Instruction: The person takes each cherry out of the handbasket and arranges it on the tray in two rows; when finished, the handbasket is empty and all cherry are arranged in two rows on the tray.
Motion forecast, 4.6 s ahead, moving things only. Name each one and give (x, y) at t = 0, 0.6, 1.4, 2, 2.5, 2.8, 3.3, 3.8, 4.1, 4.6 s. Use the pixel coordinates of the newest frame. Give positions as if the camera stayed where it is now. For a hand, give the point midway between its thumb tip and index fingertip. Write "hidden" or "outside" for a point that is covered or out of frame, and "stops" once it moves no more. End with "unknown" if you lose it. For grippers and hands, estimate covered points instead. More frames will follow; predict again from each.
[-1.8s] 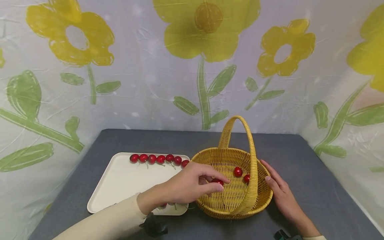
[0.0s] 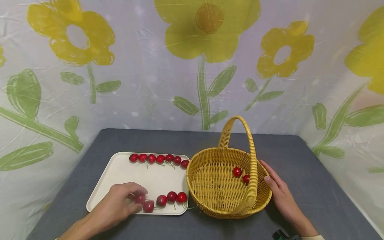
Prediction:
red cherry: (247, 179) (247, 179) (247, 179) hidden hidden hidden (240, 173) (205, 174) (178, 185) (138, 201)
left hand: (142, 200) (148, 190) (236, 159) (250, 177) unknown

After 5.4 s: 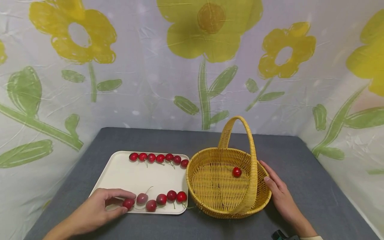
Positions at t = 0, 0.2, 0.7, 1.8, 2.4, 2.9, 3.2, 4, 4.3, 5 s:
red cherry: (236, 172) (236, 172) (236, 172) (236, 172) (236, 172) (238, 175) (238, 175) (211, 166) (181, 171) (129, 180)
left hand: (130, 202) (131, 198) (132, 196) (205, 167) (243, 157) (234, 179) (234, 181) (211, 168) (181, 171) (130, 181)

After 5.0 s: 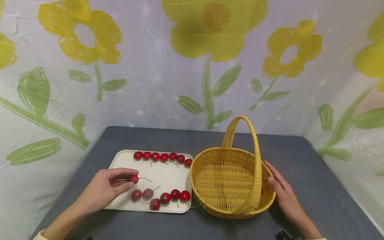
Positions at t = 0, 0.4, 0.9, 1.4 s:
red cherry: (133, 179) (130, 190) (127, 196) (127, 197)
left hand: (134, 179) (131, 189) (129, 195) (122, 176)

